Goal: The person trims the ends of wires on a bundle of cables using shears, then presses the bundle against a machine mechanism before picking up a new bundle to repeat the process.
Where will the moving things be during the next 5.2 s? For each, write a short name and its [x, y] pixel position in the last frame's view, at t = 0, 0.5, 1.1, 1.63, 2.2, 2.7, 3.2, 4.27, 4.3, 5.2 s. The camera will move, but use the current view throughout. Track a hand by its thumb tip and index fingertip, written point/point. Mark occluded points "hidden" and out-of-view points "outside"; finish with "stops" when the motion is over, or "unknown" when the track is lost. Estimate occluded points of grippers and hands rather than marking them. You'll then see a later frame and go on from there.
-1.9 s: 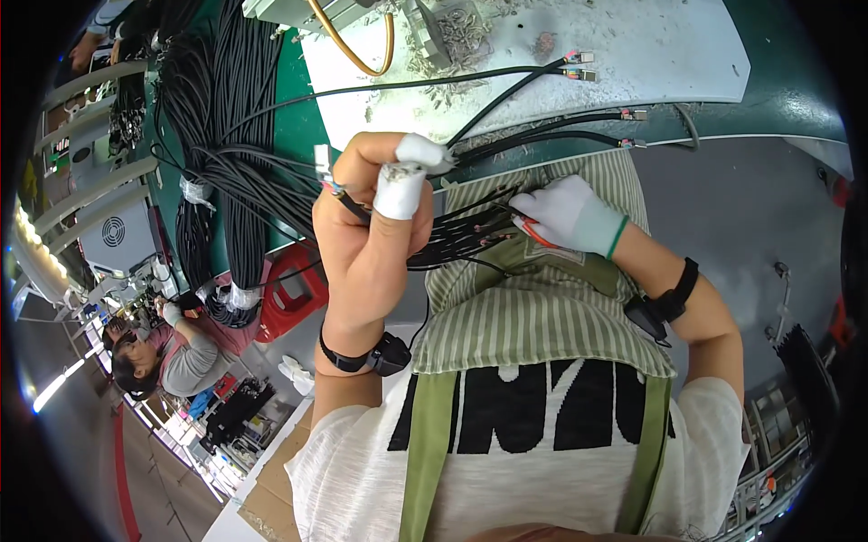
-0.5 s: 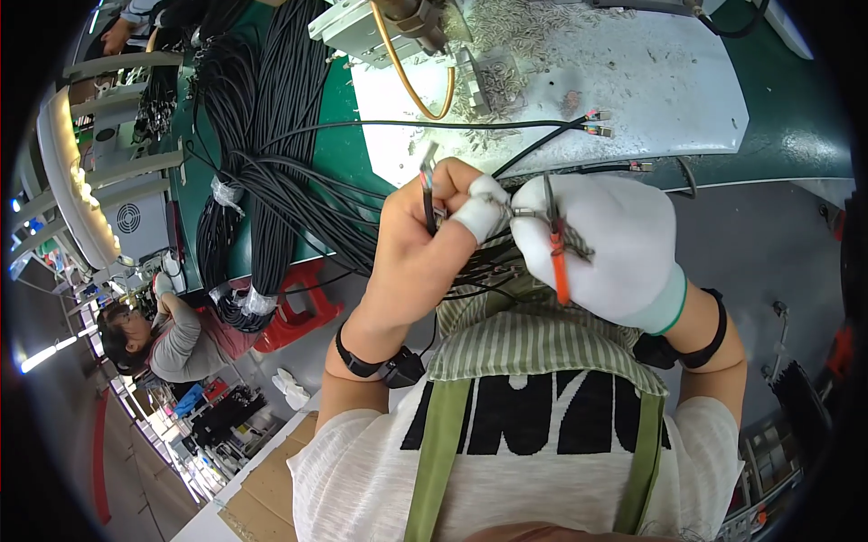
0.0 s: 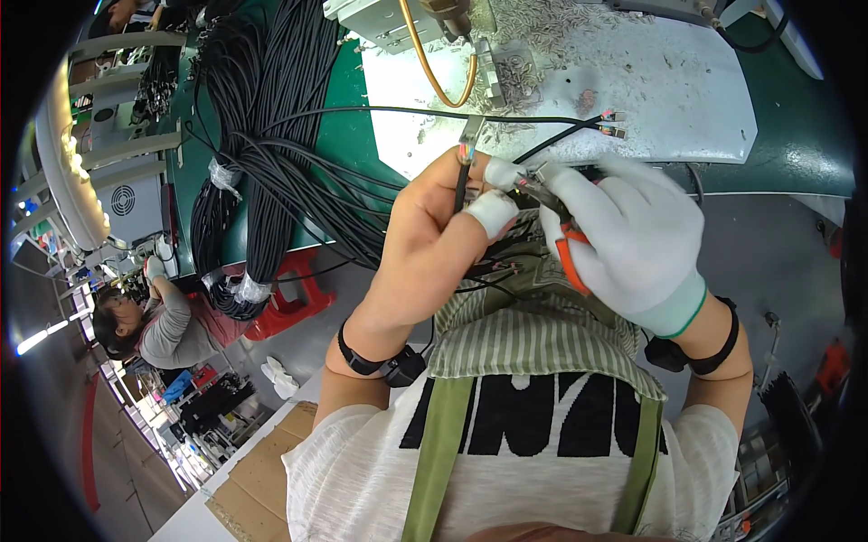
orange-handled shears: [567, 233] [573, 249] [597, 202] [550, 102] [541, 109] [579, 117] [601, 203] [574, 259] [572, 258] [590, 120]
bundle of black cables: [339, 210] [340, 212] [312, 201] [295, 199] [297, 193] [289, 192] [338, 205] [343, 211] [342, 213] [303, 201]
left hand: [507, 211]/[515, 177] [507, 210]/[498, 178] [438, 142]/[433, 130] [468, 113]/[464, 87] [459, 123]/[453, 103] [389, 129]/[407, 116] [515, 241]/[521, 193] [522, 222]/[506, 205] [518, 223]/[502, 205] [446, 114]/[444, 107]
right hand: [571, 213]/[563, 178] [533, 241]/[539, 232] [559, 185]/[570, 196] [499, 91]/[516, 118] [496, 109]/[512, 132] [542, 122]/[559, 136] [561, 193]/[567, 222] [555, 250]/[559, 229] [551, 253]/[556, 234] [549, 113]/[559, 117]

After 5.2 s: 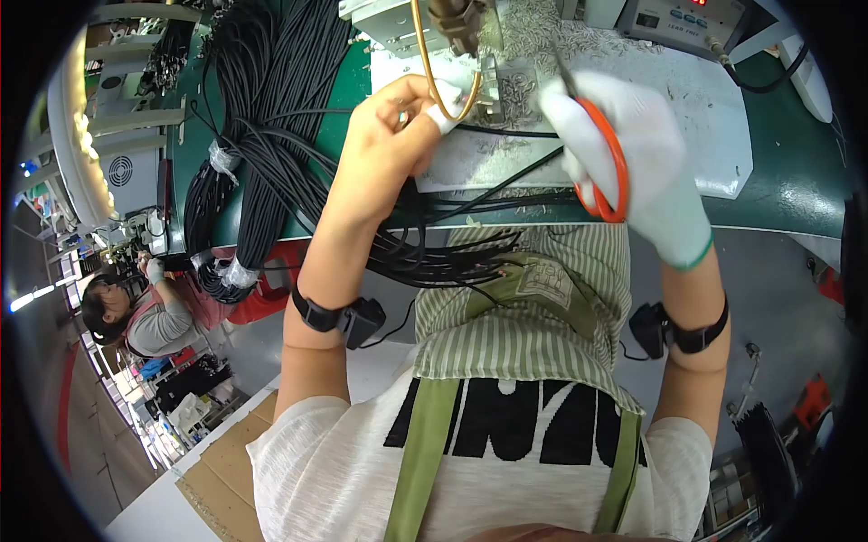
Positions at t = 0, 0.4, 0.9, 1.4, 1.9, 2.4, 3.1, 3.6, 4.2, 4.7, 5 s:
orange-handled shears: [597, 133] [539, 101] [543, 106] [580, 145] [564, 239] [588, 258] [566, 267] [594, 257] [556, 101] stops
bundle of black cables: [301, 187] [285, 184] [292, 187] [288, 184] [327, 198] [334, 197] [338, 203] [325, 199] [290, 169] stops
left hand: [454, 113]/[452, 105] [453, 117]/[454, 103] [462, 125]/[457, 106] [407, 117]/[426, 112] [496, 213]/[520, 203] [525, 245]/[520, 215] [525, 215]/[506, 192] [488, 179]/[480, 162] [455, 103]/[456, 96] [449, 115]/[457, 109] [459, 105]/[467, 91]
right hand: [557, 122]/[566, 127] [493, 93]/[523, 125] [495, 116]/[520, 136] [545, 137]/[555, 152] [533, 224]/[549, 213] [561, 238]/[567, 214] [540, 255]/[544, 232] [545, 239]/[544, 226] [503, 106]/[525, 119] [512, 126]/[523, 123] [522, 125]/[521, 126]

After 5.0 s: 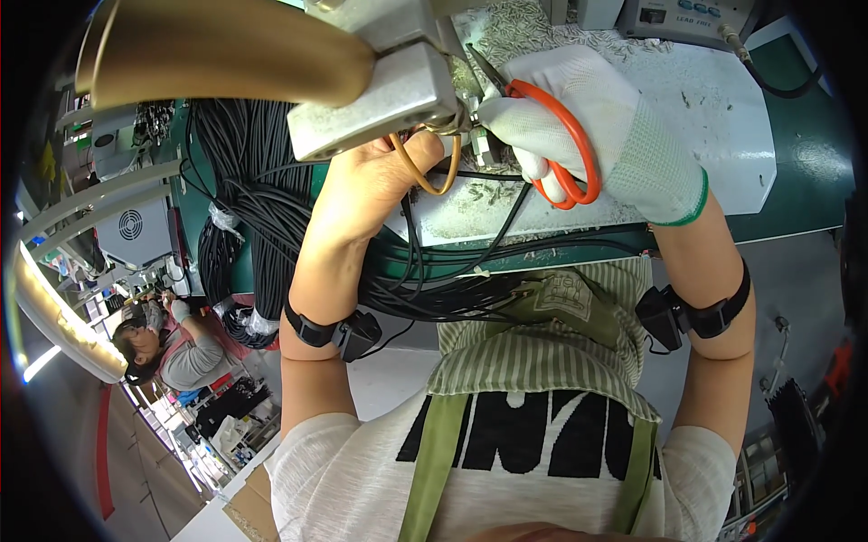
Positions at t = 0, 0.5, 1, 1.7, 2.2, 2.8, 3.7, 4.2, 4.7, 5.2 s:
orange-handled shears: [542, 115] [569, 282] [532, 256] [551, 121] [601, 192] [548, 183] [534, 160] [535, 153] [584, 247] [558, 262]
bundle of black cables: [282, 224] [307, 233] [324, 242] [297, 232] [284, 229] [285, 232] [288, 240] [290, 243] [326, 243] [337, 242]
left hand: [441, 130]/[447, 112] [458, 216]/[448, 201] [490, 242]/[474, 222] [436, 127]/[438, 122] [444, 141]/[453, 131] [450, 143]/[460, 141] [437, 170]/[435, 172] [440, 166]/[439, 165] [458, 239]/[479, 225] [514, 247]/[532, 201]
right hand: [506, 143]/[507, 142] [539, 261]/[537, 233] [539, 250]/[524, 201] [517, 118]/[534, 128] [603, 164]/[592, 114] [596, 193]/[556, 112] [490, 159]/[504, 171] [490, 156]/[505, 174] [543, 244]/[555, 256] [529, 250]/[536, 224]

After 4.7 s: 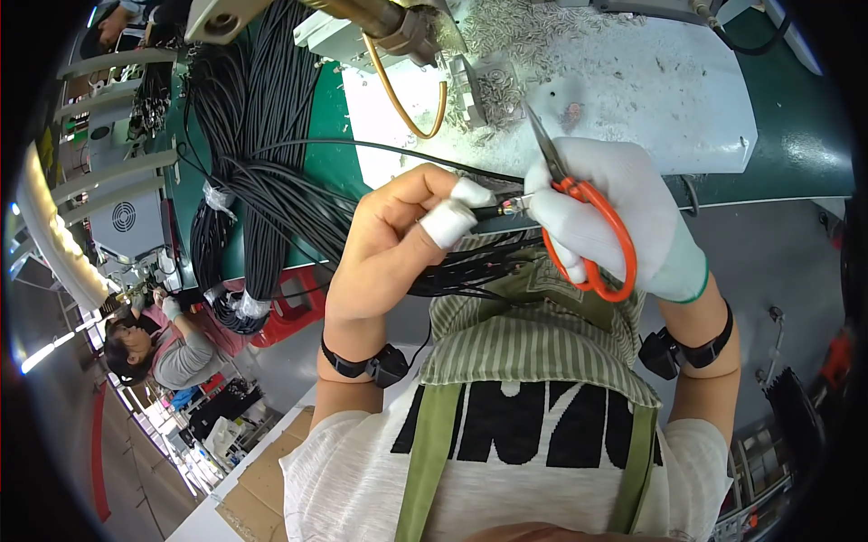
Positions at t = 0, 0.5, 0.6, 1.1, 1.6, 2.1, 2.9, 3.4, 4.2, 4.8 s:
orange-handled shears: [583, 210] [556, 228] [581, 198] [568, 227] [565, 245] [560, 216] [516, 63] [514, 72] [530, 70] [714, 134]
bundle of black cables: [309, 214] [269, 304] [267, 327] [237, 360] [275, 313] [305, 219] outside outside [216, 55] [273, 216]
left hand: [448, 207]/[470, 194] [507, 209]/[525, 164] [520, 220]/[522, 172] [492, 210]/[483, 190] [502, 193]/[489, 178] [507, 164]/[497, 149] [428, 84]/[432, 77] [430, 99]/[432, 96] [424, 116]/[425, 104] [393, 224]/[416, 196]
right hand: [539, 206]/[553, 222] [524, 215]/[531, 189] [542, 205]/[541, 188] [547, 216]/[551, 186] [529, 239]/[548, 231] [546, 192]/[544, 176] [468, 59]/[493, 80] [466, 70]/[491, 95] [496, 72]/[512, 100] [711, 89]/[680, 85]

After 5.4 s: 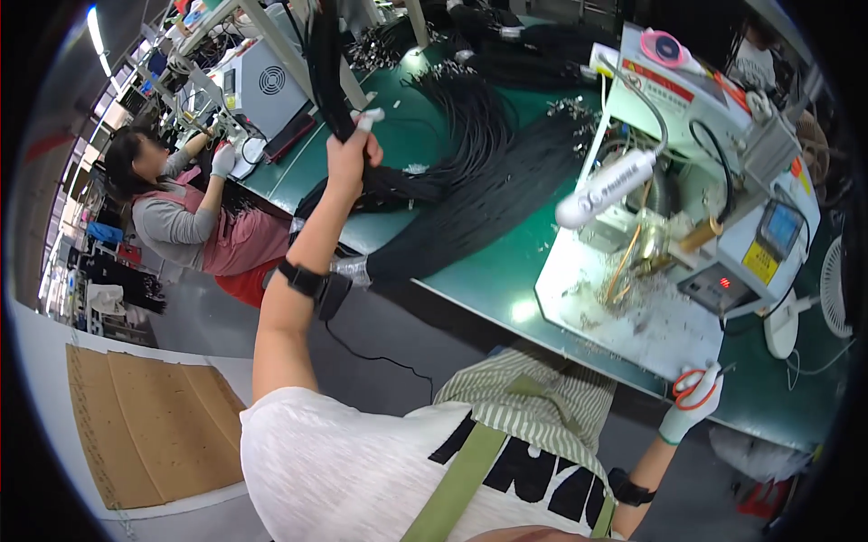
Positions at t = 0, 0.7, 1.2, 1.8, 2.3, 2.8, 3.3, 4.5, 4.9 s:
orange-handled shears: [696, 388] [702, 412] [696, 406] [546, 342] [507, 155] [522, 158] [522, 319] [629, 364] [593, 356]
bundle of black cables: [330, 88] [469, 111] stops
bundle of black cables: [481, 196] [481, 196] [473, 205] [488, 203] [474, 195] [325, 221] [341, 293] [602, 284] [554, 259]
left hand: [374, 123]/[381, 118] [432, 186]/[432, 144] [480, 216]/[467, 204] [504, 159]/[506, 166] [481, 104]/[488, 125] [182, 196]/[203, 183] [201, 367]/[201, 366] [560, 357]/[566, 343] [556, 355]/[562, 338]
right hand: [717, 369]/[710, 358] [723, 392]/[717, 383] [718, 387]/[713, 377] [543, 314]/[544, 298] [519, 134]/[498, 135] [533, 139]/[521, 144] [514, 295]/[506, 279] [613, 339]/[611, 325] [581, 339]/[572, 340]

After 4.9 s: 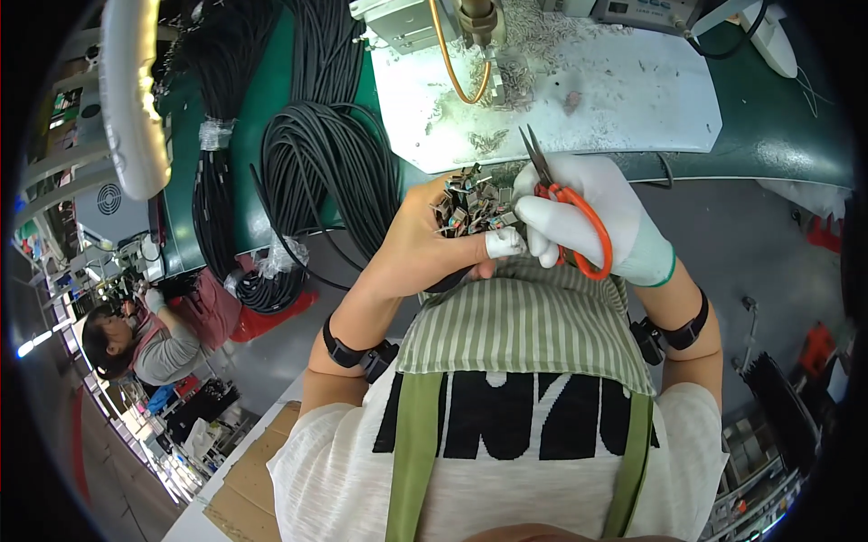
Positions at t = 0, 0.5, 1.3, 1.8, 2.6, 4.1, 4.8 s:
orange-handled shears: [567, 210] [596, 196] [593, 236] [574, 221] [581, 110] [565, 92] [577, 91]
bundle of black cables: [332, 169] [371, 150] [395, 142] [383, 145] [350, 140] [358, 119] [360, 117]
left hand: [513, 239]/[510, 207] [529, 206]/[537, 190] [542, 187]/[534, 154] [540, 195]/[534, 178] [463, 96]/[468, 102] [494, 101]/[493, 104] [500, 91]/[499, 103]
right hand: [532, 199]/[523, 203] [564, 178]/[560, 176] [573, 216]/[580, 212] [572, 189]/[583, 178] [556, 90]/[570, 123] [534, 78]/[548, 105] [548, 77]/[558, 105]

